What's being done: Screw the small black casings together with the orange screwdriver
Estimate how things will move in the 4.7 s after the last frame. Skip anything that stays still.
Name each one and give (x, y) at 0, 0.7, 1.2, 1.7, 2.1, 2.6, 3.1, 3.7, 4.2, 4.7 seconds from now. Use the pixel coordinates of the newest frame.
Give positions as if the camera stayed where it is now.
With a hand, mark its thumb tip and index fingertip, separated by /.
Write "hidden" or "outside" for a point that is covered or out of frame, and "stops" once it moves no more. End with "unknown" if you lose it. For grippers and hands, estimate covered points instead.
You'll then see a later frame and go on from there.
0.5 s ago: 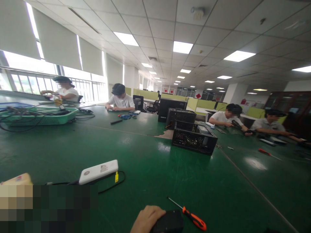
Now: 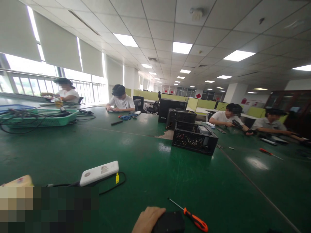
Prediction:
orange-handled screwdriver: (192, 217) (192, 218) (198, 200) (197, 200) (192, 204) (194, 206) (195, 210) (194, 207) (193, 210) (191, 204)
small black casing: hidden (163, 218) (159, 213) (160, 217) (168, 232) (168, 231) (169, 231) (167, 230) stops

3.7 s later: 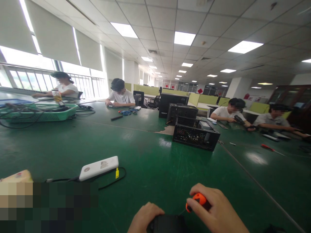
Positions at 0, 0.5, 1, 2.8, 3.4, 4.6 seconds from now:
orange-handled screwdriver: (194, 204) (194, 207) (191, 201) (193, 201) (192, 211) (189, 214)
right hand: (188, 200)/(192, 206) (193, 197)/(192, 209) (195, 201)/(189, 197) (199, 201)/(195, 199) (194, 207)/(193, 212) (191, 210)/(190, 214)

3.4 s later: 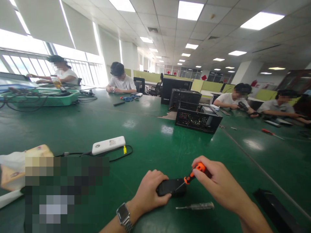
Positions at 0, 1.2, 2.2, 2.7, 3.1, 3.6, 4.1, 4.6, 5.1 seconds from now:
orange-handled screwdriver: (192, 175) (189, 176) (186, 180) (188, 182) (186, 183) (191, 184) (199, 181) (195, 183) (193, 185)
small black casing: (172, 188) (171, 188) (170, 187) (170, 188) (170, 188) (170, 188) (169, 189) (163, 180) (163, 177)
clear-handled tester screwdriver: (197, 206) (197, 206) (197, 206) (197, 206) (197, 206) (197, 206) (195, 204) (194, 202) (193, 201)
left hand: (167, 196)/(170, 184) (168, 196)/(169, 184) (167, 196)/(169, 185) (167, 196)/(168, 185) (167, 196)/(168, 185) (166, 196)/(169, 184) (164, 197)/(169, 181) (160, 185)/(163, 174) (161, 181)/(162, 172)
right hand: (195, 170)/(193, 174) (192, 172)/(191, 175) (183, 183)/(187, 182) (191, 188)/(190, 185) (179, 177)/(196, 187) (191, 186)/(203, 192) (204, 187)/(203, 184) (192, 209)/(193, 202) (194, 202)/(194, 204)

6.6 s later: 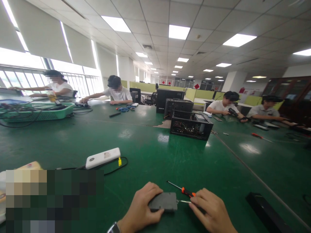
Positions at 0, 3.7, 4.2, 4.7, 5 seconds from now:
small black casing: (163, 202) (170, 212) stops
clear-handled tester screwdriver: (194, 204) hidden hidden (198, 209) (200, 210)
left hand: (159, 210)/(165, 195) (171, 223)/(169, 208) (169, 223)/(166, 203) (170, 219)/(169, 203) (172, 225)/(170, 205)

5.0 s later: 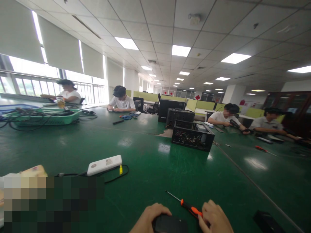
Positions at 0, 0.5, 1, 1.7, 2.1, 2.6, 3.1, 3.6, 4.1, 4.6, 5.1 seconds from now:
orange-handled screwdriver: (188, 207) (187, 199) (187, 199) (187, 199) (187, 199) (187, 199) (187, 199) (187, 199) (187, 199) (204, 192) (198, 196)
small black casing: (170, 225) (166, 223) (186, 214) (228, 194) (232, 197) (233, 184) stops
small black casing: (268, 223) (268, 223) (268, 223) (268, 223) (268, 223) (268, 223) (263, 222) (168, 219) (173, 217) (164, 201) (164, 200)
left hand: outside/(172, 219) outside/(169, 218) (175, 229)/(168, 197) (163, 216)/(166, 212) (164, 217)/(167, 214) (164, 217)/(167, 214) (164, 217)/(167, 215) (173, 232)/(173, 205) (165, 227)/(171, 208) (158, 210)/(163, 195) (158, 208)/(162, 193)

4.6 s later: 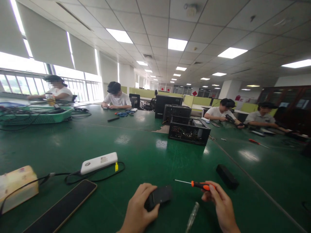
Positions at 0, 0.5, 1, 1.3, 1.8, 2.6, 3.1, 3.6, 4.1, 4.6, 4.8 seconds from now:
orange-handled screwdriver: (199, 185) (193, 190) (194, 190) (196, 200) (195, 203) (189, 205) (187, 206) (187, 208) (190, 205) stops
left hand: (155, 205)/(159, 190) (154, 203)/(158, 188) (154, 204)/(159, 190) (156, 208)/(163, 195) (156, 207)/(162, 194) (153, 199)/(157, 187) stops
right hand: (211, 186)/(205, 184) (205, 193)/(199, 187) (205, 194)/(201, 188) (205, 204)/(205, 202) (200, 207)/(201, 208) (198, 211)/(195, 206) (195, 213)/(193, 208) (196, 211)/(193, 211) (196, 209)/(193, 209) (197, 208)/(194, 209) (199, 207)/(197, 209)

